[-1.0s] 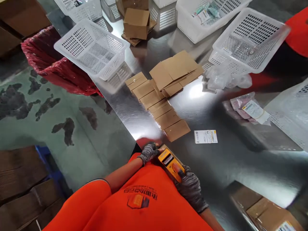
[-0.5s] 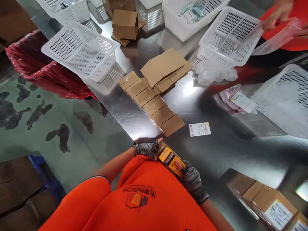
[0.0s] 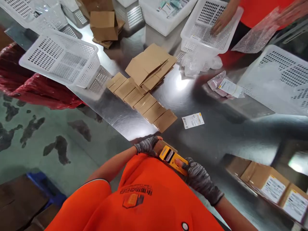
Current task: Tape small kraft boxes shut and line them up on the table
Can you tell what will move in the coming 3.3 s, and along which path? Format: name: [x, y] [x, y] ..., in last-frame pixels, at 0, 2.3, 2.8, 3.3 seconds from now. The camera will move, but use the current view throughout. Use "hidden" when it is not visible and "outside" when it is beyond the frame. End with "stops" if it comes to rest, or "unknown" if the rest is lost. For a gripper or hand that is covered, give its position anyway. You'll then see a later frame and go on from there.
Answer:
yellow tape dispenser: [174, 160] hidden [156, 148] [150, 143]
small kraft box: [160, 148] hidden hidden [144, 137]

